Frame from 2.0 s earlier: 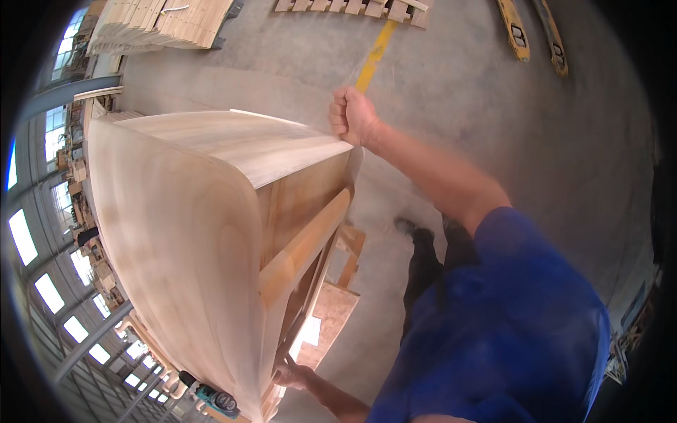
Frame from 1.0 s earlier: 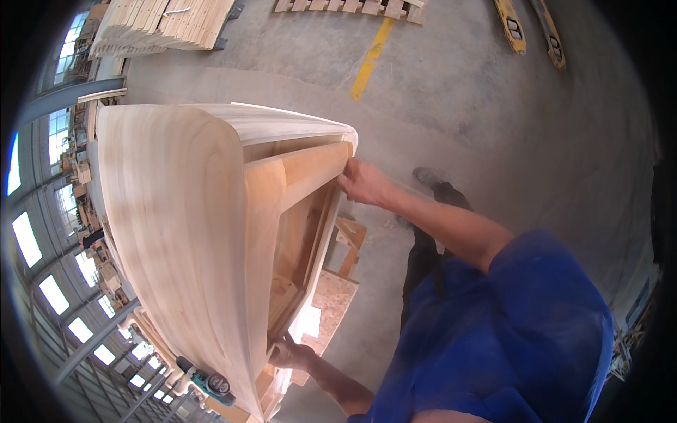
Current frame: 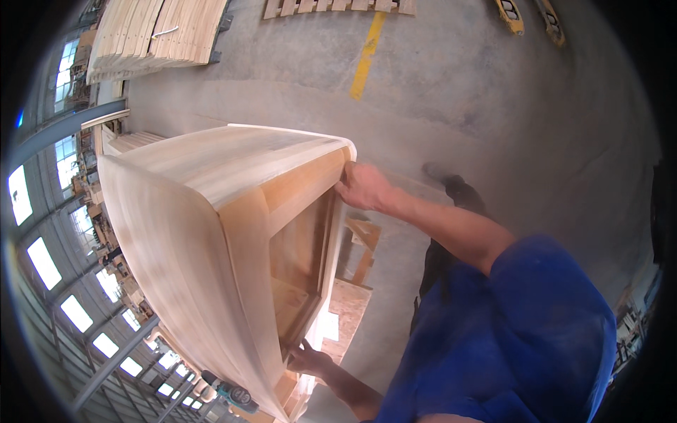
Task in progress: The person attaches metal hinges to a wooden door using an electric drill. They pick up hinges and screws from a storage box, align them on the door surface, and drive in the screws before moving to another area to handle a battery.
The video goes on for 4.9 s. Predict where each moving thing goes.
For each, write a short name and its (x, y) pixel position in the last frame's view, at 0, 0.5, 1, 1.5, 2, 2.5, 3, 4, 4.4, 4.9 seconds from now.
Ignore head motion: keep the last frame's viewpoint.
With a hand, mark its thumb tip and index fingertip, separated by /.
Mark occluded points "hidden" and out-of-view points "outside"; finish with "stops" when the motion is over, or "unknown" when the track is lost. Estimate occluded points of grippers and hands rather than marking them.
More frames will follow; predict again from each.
wooden cabinet door frame: (299, 256) (300, 257) (317, 253) (337, 211) (330, 192) (330, 183) (326, 172) (364, 206) (327, 214) (331, 199)
left hand: (285, 342)/(281, 343) (285, 344)/(285, 341) (292, 340)/(284, 336) (293, 325)/(284, 334) (293, 327)/(282, 340) (297, 322)/(281, 340) (302, 313)/(288, 329) (328, 327)/(315, 341) (309, 321)/(299, 331) (309, 314)/(297, 326)
right hand: (338, 183)/(349, 180) (336, 184)/(320, 140) (317, 201)/(288, 139) (314, 162)/(292, 119) (311, 151)/(295, 108) (318, 137)/(303, 95) (334, 127)/(318, 92) (361, 173)/(345, 143) (332, 168)/(319, 129) (330, 161)/(311, 123)

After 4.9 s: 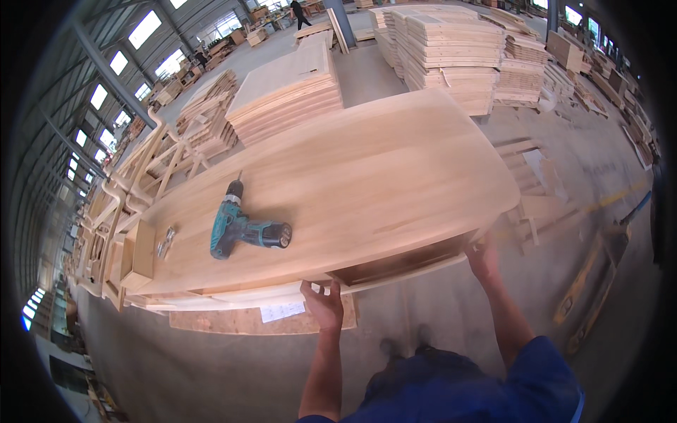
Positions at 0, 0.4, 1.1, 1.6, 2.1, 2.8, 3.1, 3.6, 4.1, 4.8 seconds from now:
wooden cabinet door frame: (402, 262) (405, 263) (396, 263) (339, 287) (339, 287) (339, 287) (339, 287) (339, 287) (339, 287) hidden
bunch of metal hinges: (165, 242) (165, 242) (165, 242) (165, 242) (165, 242) (152, 248) (138, 327) (145, 358) (149, 349) (155, 385)
left hand: (336, 282)/(313, 275) (335, 284)/(308, 277) (334, 300)/(309, 294) (311, 347)/(298, 341) (252, 401)/(247, 398) (193, 385)/(193, 382) (167, 373)/(165, 368) (149, 366)/(152, 365) (152, 354)/(155, 353) (154, 387)/(157, 388)
right hand: (465, 245)/(480, 225) (471, 252)/(493, 229) (467, 270)/(477, 250) (339, 331)/(342, 322) unknown

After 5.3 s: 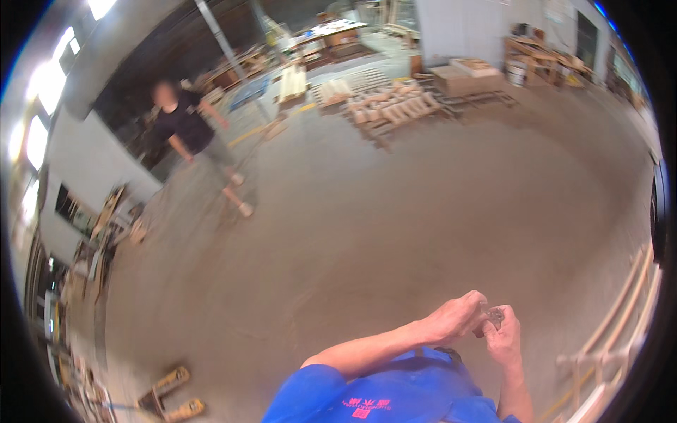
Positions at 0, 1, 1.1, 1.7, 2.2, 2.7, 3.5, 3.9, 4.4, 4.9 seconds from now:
bunch of metal hinges: (493, 317) (388, 182) (375, 176) (344, 152) (328, 120) (299, 96) (278, 76) (279, 70) (284, 59) (289, 51)
left hand: (481, 318)/(483, 306) (382, 178)/(377, 178) (364, 173)/(364, 176) (336, 148)/(335, 159) (320, 119)/(319, 124) (294, 96)/(294, 102) (277, 75)/(278, 77) (278, 68)/(278, 69) (285, 57)/(284, 58) (289, 49)/(288, 50)
right hand: (485, 320)/(491, 318) (386, 180)/(391, 181) (371, 175)/(377, 177) (337, 143)/(347, 149) (325, 116)/(330, 119) (296, 91)/(300, 94) (279, 72)/(281, 74) (279, 67)/(281, 70) (285, 57)/(286, 59) (290, 49)/(291, 51)

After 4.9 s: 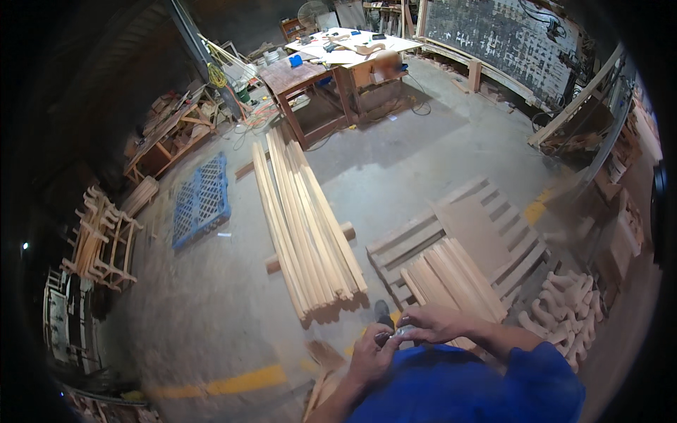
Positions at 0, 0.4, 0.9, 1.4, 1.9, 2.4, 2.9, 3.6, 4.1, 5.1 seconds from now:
bunch of metal hinges: (392, 334) (369, 229) (357, 148) (396, 81) (425, 54) (444, 40) (440, 30) (399, 20) (369, 25) (337, 31)
left hand: (401, 340)/(392, 336) (370, 229)/(362, 225) (354, 151)/(350, 152) (393, 81)/(391, 83) (422, 52)/(420, 56) (442, 38)/(439, 41) (437, 28)/(437, 31) (398, 18)/(399, 22) (367, 26)/(368, 26) (337, 31)/(336, 32)
right hand: (405, 340)/(403, 332) (375, 230)/(376, 226) (357, 145)/(362, 150) (396, 78)/(400, 83) (422, 53)/(427, 57) (443, 39)/(445, 42) (440, 30)/(442, 31) (402, 20)/(402, 21) (373, 22)/(370, 23) (312, 42)/(309, 42)

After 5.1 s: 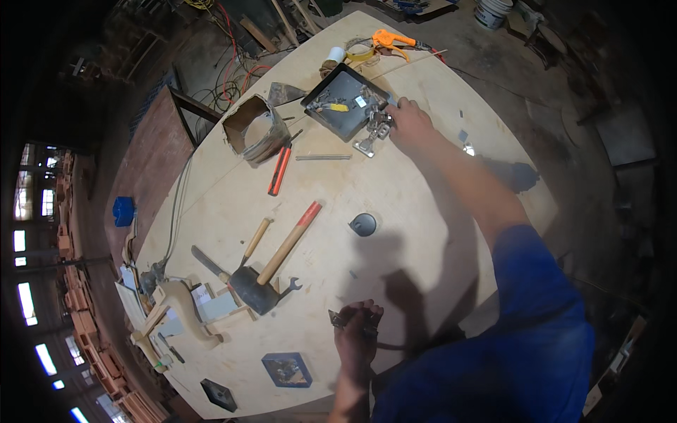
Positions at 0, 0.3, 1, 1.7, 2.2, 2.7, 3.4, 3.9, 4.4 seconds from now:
bunch of metal hinges: (351, 320) (359, 306) (371, 286) (343, 343) outside outside outside (179, 418) (141, 391)
metal hinge: (372, 131) (367, 144) (361, 270) (321, 342) hidden hidden hidden hidden hidden
small metal hinge: (453, 157) (453, 157) (453, 157) (348, 346) outside hidden hidden hidden hidden
left hand: (360, 313)/(359, 306) (366, 297)/(364, 289) (365, 286)/(369, 264) (340, 345)/(343, 336) outside/(285, 408) outside outside (182, 421)/(183, 417) (140, 390)/(140, 388)
right hand: (399, 126)/(391, 112) (384, 141)/(377, 135) (394, 271)/(380, 252) (424, 161)/(416, 156) outside/(286, 421) outside outside (177, 420)/(181, 419) (139, 389)/(143, 391)

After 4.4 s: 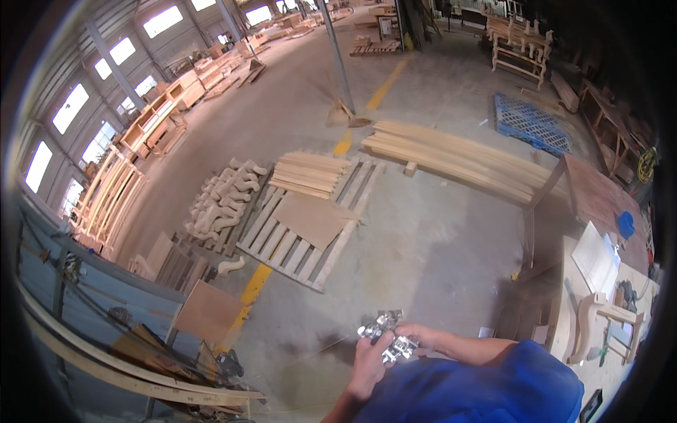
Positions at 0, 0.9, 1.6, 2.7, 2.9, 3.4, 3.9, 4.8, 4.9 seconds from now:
bunch of metal hinges: (388, 335) (371, 118) (337, 77) (229, 95) (218, 96) (195, 105) (177, 113) (152, 117) (149, 116)
left hand: (389, 333)/(393, 327) (371, 112)/(373, 113) (337, 72)/(340, 73) (230, 94)/(231, 95) (219, 94)/(220, 94) (196, 106)/(197, 107) (177, 114)/(179, 113) (152, 117)/(152, 116) (149, 116)/(149, 116)
right hand: (397, 329)/(378, 336) (375, 114)/(371, 121) (341, 76)/(337, 81) (229, 91)/(232, 93) (218, 93)/(220, 95) (195, 101)/(194, 103) (176, 111)/(178, 113) (156, 115)/(156, 116) (154, 114)/(155, 115)

